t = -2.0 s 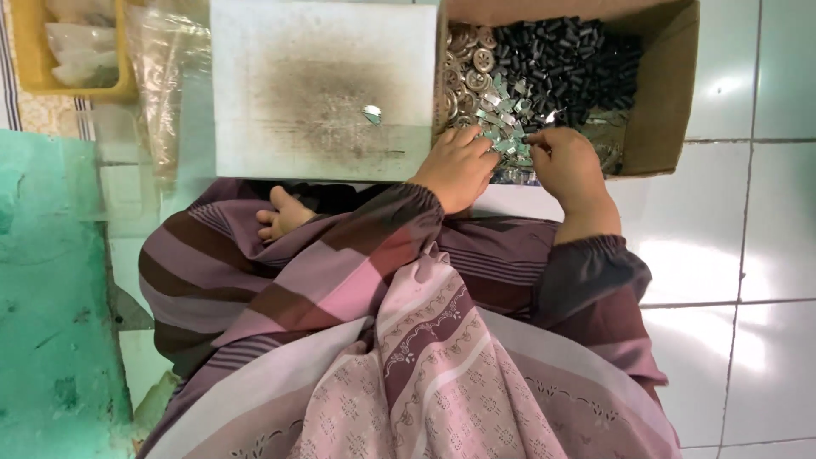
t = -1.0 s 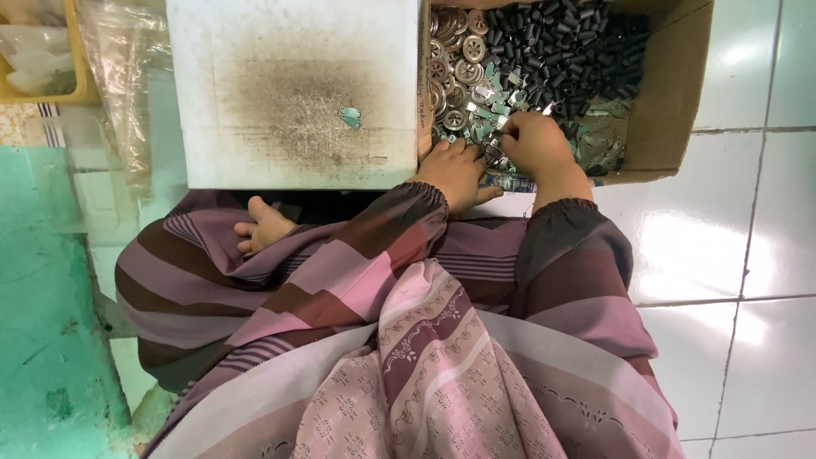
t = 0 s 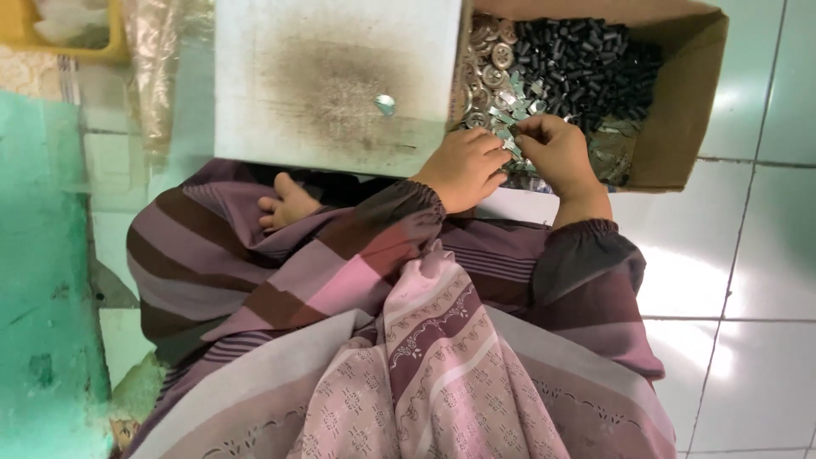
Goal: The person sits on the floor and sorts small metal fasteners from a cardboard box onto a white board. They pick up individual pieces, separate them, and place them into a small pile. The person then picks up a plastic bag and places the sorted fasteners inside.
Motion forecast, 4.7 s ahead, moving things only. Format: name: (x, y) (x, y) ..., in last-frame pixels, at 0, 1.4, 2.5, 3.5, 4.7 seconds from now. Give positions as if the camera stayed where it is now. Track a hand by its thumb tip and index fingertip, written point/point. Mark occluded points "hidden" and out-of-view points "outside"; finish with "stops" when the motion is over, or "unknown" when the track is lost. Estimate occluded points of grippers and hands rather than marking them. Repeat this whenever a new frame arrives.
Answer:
left hand: (507, 173)/(507, 156) (371, 138)/(377, 132) (515, 196)/(494, 167) (510, 192)/(505, 169) (492, 203)/(480, 185)
right hand: (522, 139)/(519, 128) (533, 176)/(531, 161) (518, 153)/(519, 145) (549, 137)/(543, 135) (531, 149)/(531, 147)

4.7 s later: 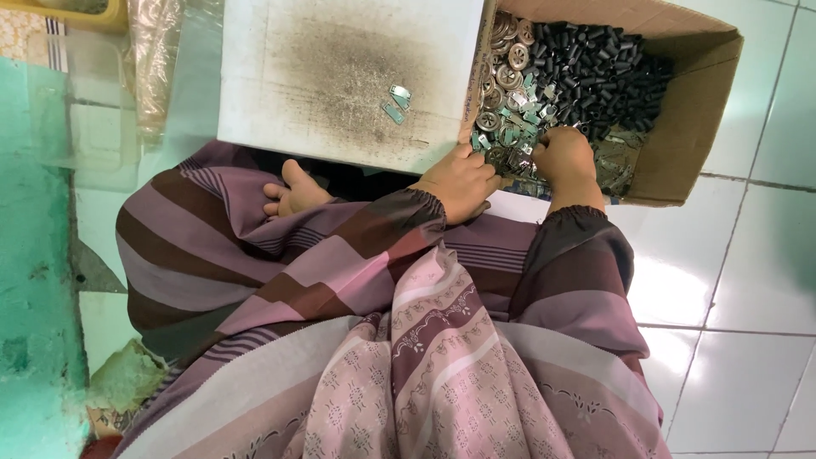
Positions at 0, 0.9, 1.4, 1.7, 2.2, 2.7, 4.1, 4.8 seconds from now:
small silver metal fastener: hidden (396, 119) (389, 118) (437, 120) stops
left hand: (499, 201)/(488, 182) (404, 152)/(409, 131) (394, 142)/(401, 119) (419, 165)/(423, 140) (532, 198)/(524, 174) (521, 203)/(516, 179) stops
right hand: (539, 149)/(539, 147) (466, 128)/(462, 122) (431, 119)/(432, 100) (448, 147)/(443, 127) (574, 155)/(572, 143) (528, 164)/(530, 148) (534, 160)/(533, 146) (539, 157)/(534, 145)

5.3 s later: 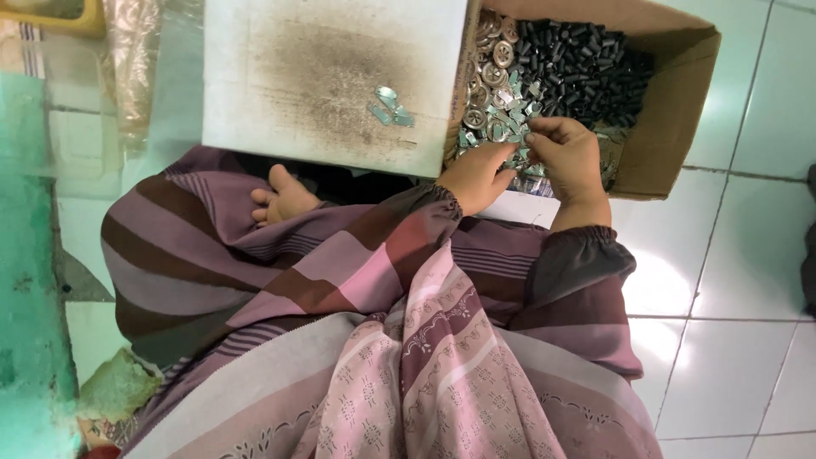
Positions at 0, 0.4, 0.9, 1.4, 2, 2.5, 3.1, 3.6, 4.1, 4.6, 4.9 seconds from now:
small silver metal fastener: hidden hidden hidden hidden (545, 123) (546, 133) (540, 131) (530, 133) (484, 133) (399, 106) (400, 103)
left hand: (512, 166)/(518, 144) (475, 158)/(483, 138) (526, 195)/(514, 176) (517, 198)/(501, 163) (528, 149)/(535, 124) (545, 147)/(543, 139) (538, 142)/(539, 126) (526, 147)/(525, 137) (478, 142)/(478, 134) (393, 114)/(393, 100) (384, 103)/(387, 98)
right hand: (529, 135)/(533, 120) (563, 126)/(563, 114) (527, 132)/(528, 129) (523, 133)/(527, 144) (558, 128)/(554, 126) (555, 143)/(551, 135) (553, 135)/(552, 132) (538, 137)/(541, 133) (483, 141)/(489, 125) (407, 109)/(404, 111) (406, 107)/(407, 92)

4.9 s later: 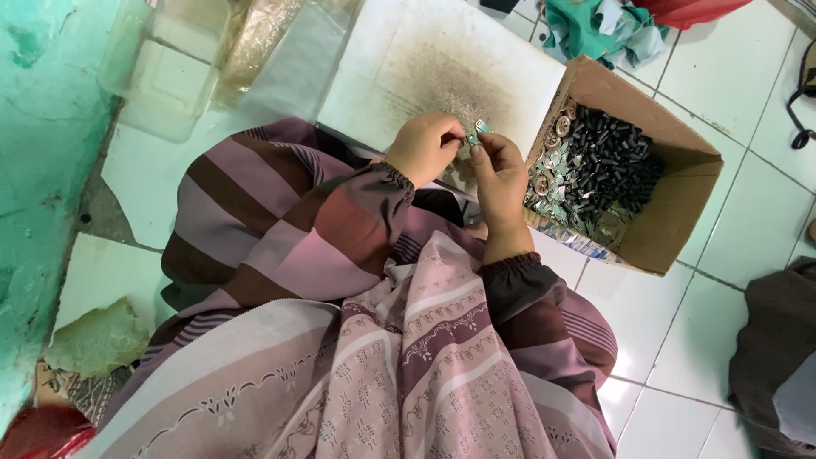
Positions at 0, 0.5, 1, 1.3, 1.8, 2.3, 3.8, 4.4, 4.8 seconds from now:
small silver metal fastener: (467, 140) (463, 150) stops
left hand: (454, 136)/(458, 133) (453, 126)/(459, 124) (457, 156)/(456, 154) (455, 145)/(455, 141) (490, 183)/(488, 181) (570, 245)/(555, 225) (549, 249)/(540, 228) (576, 206)/(579, 190) (587, 204)/(589, 200)
right hand: (478, 146)/(483, 134) (473, 149)/(477, 140) (467, 170)/(472, 162) (464, 155)/(467, 151) (541, 224)/(542, 210) (581, 220)/(578, 212) (560, 223)/(559, 222) (602, 209)/(598, 207) (613, 212)/(606, 206)

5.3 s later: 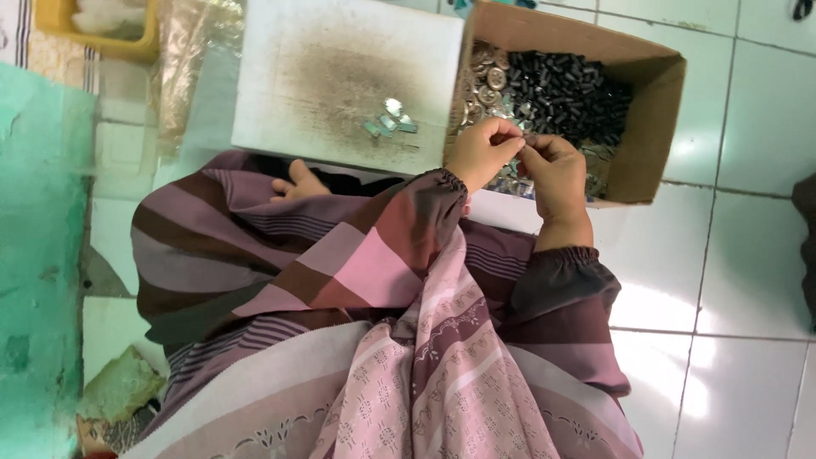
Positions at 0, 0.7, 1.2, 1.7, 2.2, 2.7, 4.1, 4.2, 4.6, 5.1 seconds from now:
small silver metal fastener: (524, 138) (370, 102) (362, 93) (369, 103) (369, 103) (369, 103) (369, 103) (369, 103) (369, 103) hidden
clump of silver metal fasteners: hidden hidden hidden hidden hidden hidden (483, 135) (471, 134) (497, 121) (429, 123)
left hand: (522, 143)/(521, 135) (361, 100)/(367, 96) (355, 89)/(361, 87) (474, 147)/(477, 141) (503, 198)/(491, 189) (495, 177)/(485, 183) (477, 144)/(475, 135) (464, 139)/(461, 131) (459, 147)/(459, 130) (417, 131)/(423, 123)
right hand: (521, 142)/(523, 142) (395, 106)/(397, 100) (392, 103)/(387, 96) (546, 151)/(542, 136) (520, 162)/(516, 153) (512, 169)/(508, 163) (487, 137)/(489, 138) (477, 130)/(478, 131) (497, 132)/(508, 117) (436, 124)/(437, 120)

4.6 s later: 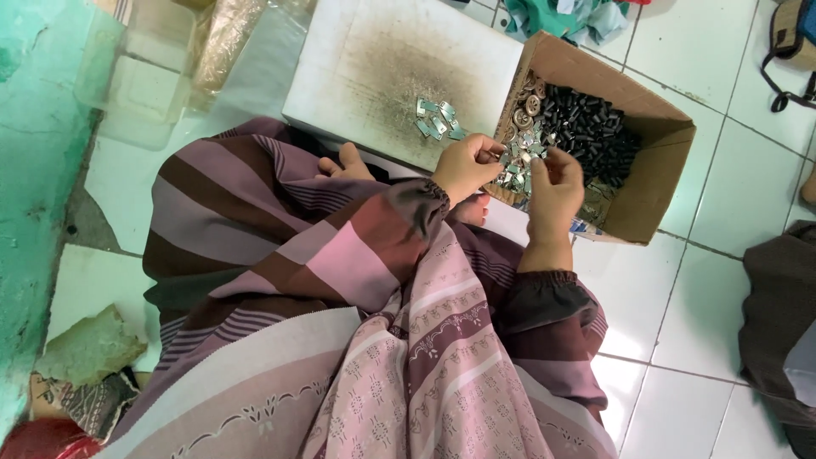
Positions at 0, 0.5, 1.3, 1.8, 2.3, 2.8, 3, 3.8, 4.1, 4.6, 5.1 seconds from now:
clump of silver metal fasteners: (538, 152) (480, 141) (427, 114) (423, 119) (426, 119) (428, 119) (429, 120) (438, 124) stops
left hand: (501, 169)/(502, 153) (469, 146)/(474, 140) (415, 115)/(420, 103) (418, 117)/(423, 108) (417, 118)/(421, 107) (410, 121)/(423, 108) (409, 121)/(423, 109) (408, 119)/(419, 105) (404, 114)/(425, 103) (408, 118)/(425, 108) (418, 118)/(425, 118)
right hand: (537, 161)/(550, 150) (485, 142)/(486, 140) (430, 121)/(436, 112) (414, 129)/(423, 114) (430, 127)/(432, 117) (425, 130)/(435, 114) (427, 131)/(435, 114) (447, 124)/(446, 119) (441, 128)/(442, 124) stops

